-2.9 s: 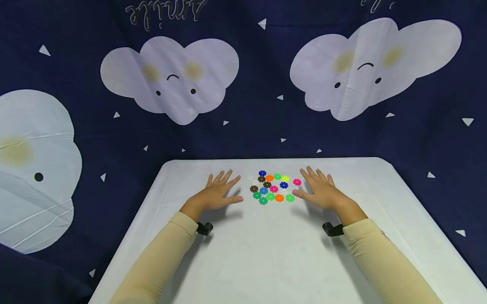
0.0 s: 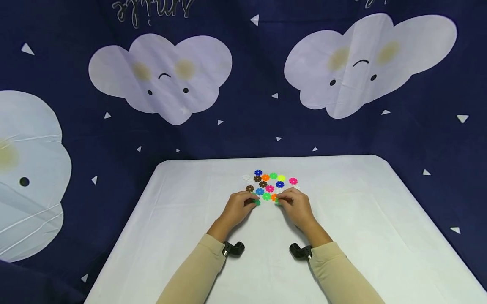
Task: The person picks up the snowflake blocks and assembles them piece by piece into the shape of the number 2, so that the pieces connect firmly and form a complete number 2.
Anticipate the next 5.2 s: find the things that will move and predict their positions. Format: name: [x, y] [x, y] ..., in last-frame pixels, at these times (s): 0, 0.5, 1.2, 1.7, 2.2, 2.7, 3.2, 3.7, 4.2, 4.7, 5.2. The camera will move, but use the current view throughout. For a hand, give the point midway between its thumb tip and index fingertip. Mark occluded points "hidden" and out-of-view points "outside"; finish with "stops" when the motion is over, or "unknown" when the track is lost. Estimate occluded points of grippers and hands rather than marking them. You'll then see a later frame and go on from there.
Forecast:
light green snowflake block: [279, 203] [269, 204] [267, 208] [268, 207] [265, 207] [262, 202] stops
left hand: [259, 202] [261, 204] [263, 205] [267, 205] [268, 208] [263, 204] stops
right hand: [279, 199] [272, 201] [270, 204] [270, 202] [269, 202] [278, 195] [274, 197] [273, 197] [274, 200] [273, 198] [270, 200]

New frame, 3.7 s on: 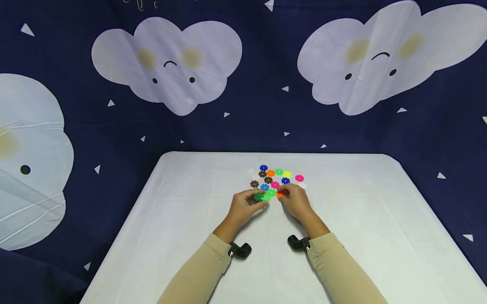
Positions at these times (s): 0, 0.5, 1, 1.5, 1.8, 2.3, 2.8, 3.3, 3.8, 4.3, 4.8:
orange snowflake block: [280, 194] [283, 195] [276, 198] [274, 200] [273, 200] [272, 200] [273, 200] [272, 201] stops

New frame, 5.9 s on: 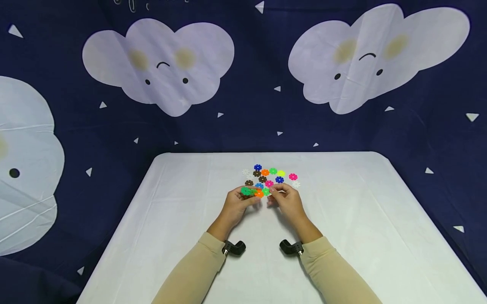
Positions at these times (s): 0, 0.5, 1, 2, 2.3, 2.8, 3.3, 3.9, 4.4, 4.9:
right hand: [271, 190] [268, 194] [265, 192] [263, 194] stops

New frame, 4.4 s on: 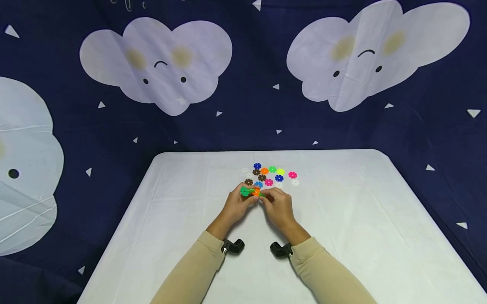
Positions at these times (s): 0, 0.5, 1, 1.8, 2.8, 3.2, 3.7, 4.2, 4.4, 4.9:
dark green snowflake block: [245, 192] [244, 187] [238, 186] [235, 184] [236, 186] stops
light green snowflake block: [251, 191] [250, 187] [244, 186] stops
orange snowflake block: [256, 193] [255, 189] [250, 185] stops
light green snowflake block: [262, 194] [260, 193] [256, 191] stops
white snowflake block: [281, 185] [281, 185] [281, 185] [280, 186] [275, 188] [269, 189] [264, 191] [261, 193] stops
left hand: [257, 194] [256, 188] [253, 185] stops
right hand: [261, 195] [260, 193] [260, 193] [279, 184] [278, 184] [273, 188] [266, 192] [264, 195] stops

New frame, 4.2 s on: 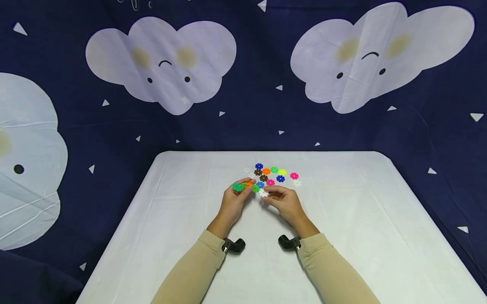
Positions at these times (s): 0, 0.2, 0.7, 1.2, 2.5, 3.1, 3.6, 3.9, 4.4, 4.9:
orange snowflake block: [249, 183] [249, 183] [250, 186] [250, 187] [249, 189] [247, 190] [240, 185] stops
white snowflake block: [263, 193] [263, 193] [263, 194] [263, 195] [262, 195] [260, 195] [255, 187] stops
left hand: [252, 183] [253, 183] [253, 184] [254, 186] [258, 189] [260, 193] [254, 188] stops
right hand: [265, 195] [265, 195] [265, 196] [265, 197] [264, 196] [262, 197] [271, 188] [273, 186] [270, 185] [267, 188]

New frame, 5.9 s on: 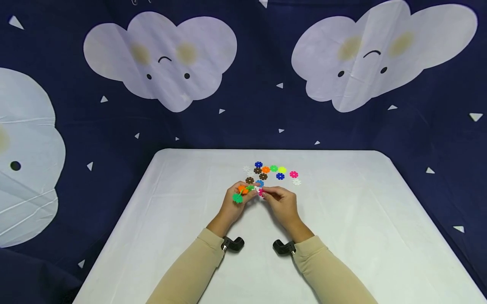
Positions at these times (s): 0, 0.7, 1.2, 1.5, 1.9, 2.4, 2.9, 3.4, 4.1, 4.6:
dark green snowflake block: [237, 198] [238, 200] [228, 192] [238, 194] [235, 191] [236, 190] [233, 189] [234, 192] [236, 196] [235, 196]
light green snowflake block: [240, 193] [241, 195] [231, 188] [238, 189] [235, 187] [236, 185] [233, 185] [233, 187] [236, 191] [236, 191]
orange snowflake block: [243, 189] [243, 190] [233, 184] [238, 186] [236, 182] [236, 182] [234, 182] [234, 183] [237, 186] [238, 187]
light green snowflake block: [250, 187] [251, 189] [240, 182] [243, 183] [242, 182] [243, 181] [241, 181] [242, 182] stops
white snowflake block: [256, 190] [257, 189] [246, 183] [249, 183] [248, 183] [249, 183] [246, 182] [247, 182] stops
pink snowflake block: [261, 193] [260, 193] [252, 184] [255, 186] [254, 187] [253, 187] [251, 185] [252, 185] stops
dark green snowflake block: hidden hidden [252, 190] [255, 192] [258, 194] [261, 197] [261, 191] stops
left hand: [257, 191] [258, 192] [248, 181] [248, 181] [249, 181] [248, 181] [247, 180] [248, 180] [250, 184] [250, 186]
right hand: [263, 192] [263, 193] [262, 191] [258, 193] [252, 193] [256, 198] [260, 191] stops

